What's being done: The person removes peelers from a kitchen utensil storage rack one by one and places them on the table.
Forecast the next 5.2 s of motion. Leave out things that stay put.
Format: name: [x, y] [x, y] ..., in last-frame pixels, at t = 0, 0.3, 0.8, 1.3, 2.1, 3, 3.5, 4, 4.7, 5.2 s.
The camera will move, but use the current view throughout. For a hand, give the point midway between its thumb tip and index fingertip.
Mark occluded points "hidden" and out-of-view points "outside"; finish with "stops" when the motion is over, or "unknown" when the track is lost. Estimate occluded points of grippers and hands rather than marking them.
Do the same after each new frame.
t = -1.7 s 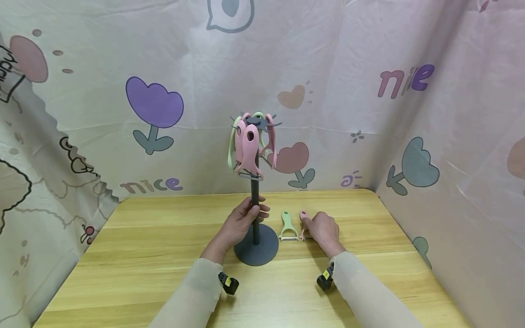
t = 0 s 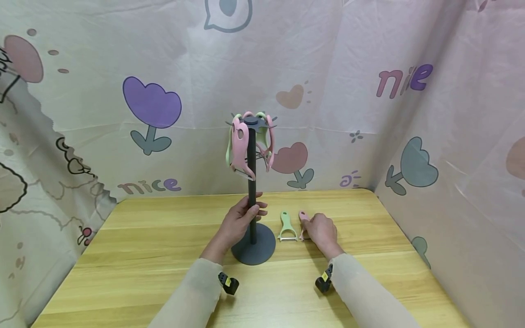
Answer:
pink peeler: [271, 143] [271, 143] [271, 143] [271, 143] [271, 143] [269, 145] [273, 143] [277, 143] [284, 148] [289, 160]
right hand: [302, 227] [302, 226] [303, 226] [302, 217] [279, 166] [263, 148] [266, 146] [270, 145] [277, 151] [284, 163]

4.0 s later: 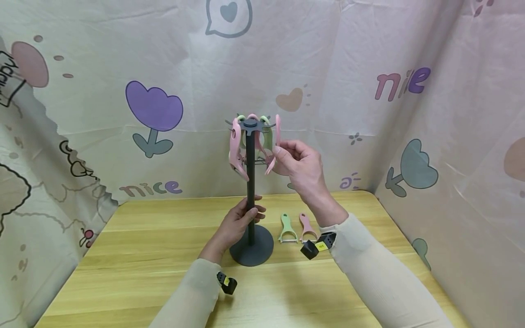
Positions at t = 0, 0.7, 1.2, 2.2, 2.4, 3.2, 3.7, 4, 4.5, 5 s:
pink peeler: [276, 145] [284, 150] [289, 162] [301, 183] [305, 189] [320, 209] [325, 218] [325, 220] stops
right hand: [270, 147] [277, 153] [283, 165] [297, 187] [301, 192] [318, 211] [323, 219] [324, 223] stops

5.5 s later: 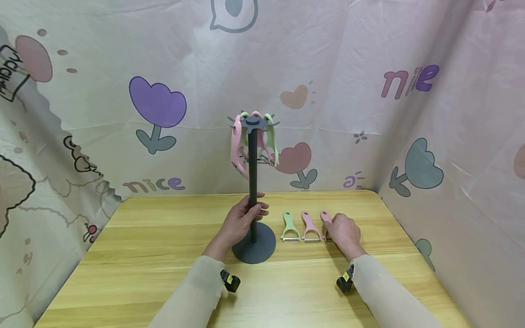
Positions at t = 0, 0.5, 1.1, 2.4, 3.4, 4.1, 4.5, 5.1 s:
right hand: [326, 227] [326, 226] [326, 226] [322, 207] [273, 149] [268, 150] [266, 151] [270, 148]

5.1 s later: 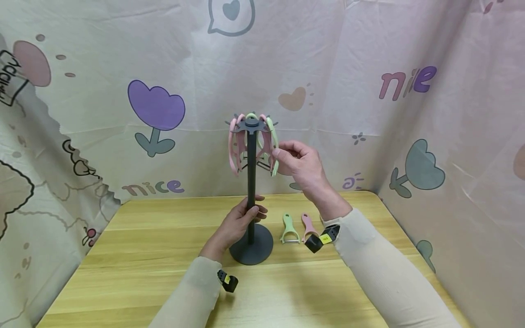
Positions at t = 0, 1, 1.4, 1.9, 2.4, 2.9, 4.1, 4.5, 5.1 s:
light green peeler: [276, 146] [283, 145] [284, 147] [288, 155] [295, 163] [304, 175] [326, 199] [338, 208] [346, 220]
right hand: [268, 150] [277, 148] [278, 151] [282, 157] [289, 168] [299, 180] [323, 202] [336, 211] [346, 223]

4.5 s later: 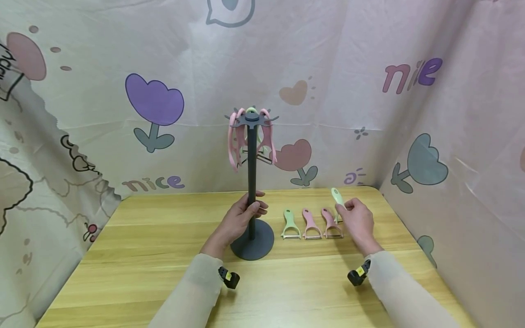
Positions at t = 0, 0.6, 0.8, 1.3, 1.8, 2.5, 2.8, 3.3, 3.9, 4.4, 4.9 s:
light green peeler: [340, 204] [347, 216] [348, 218] [348, 219] [348, 220] [351, 224] stops
right hand: [338, 207] [348, 219] [348, 220] [348, 222] [348, 224] [348, 225] [348, 226] [349, 224] [341, 211] [313, 210] [284, 207]

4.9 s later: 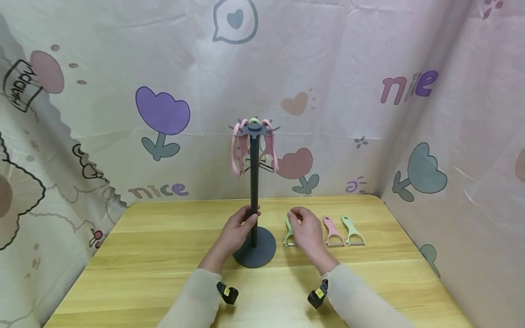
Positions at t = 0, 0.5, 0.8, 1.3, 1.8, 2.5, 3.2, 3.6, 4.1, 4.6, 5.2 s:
left hand: [253, 212] [233, 227] [223, 239] [218, 244] [219, 242] [218, 241] [203, 214] [208, 198] [213, 169] [222, 150] [228, 150]
right hand: [285, 213] [260, 210] [248, 211] [242, 212] [240, 208] [238, 211] stops

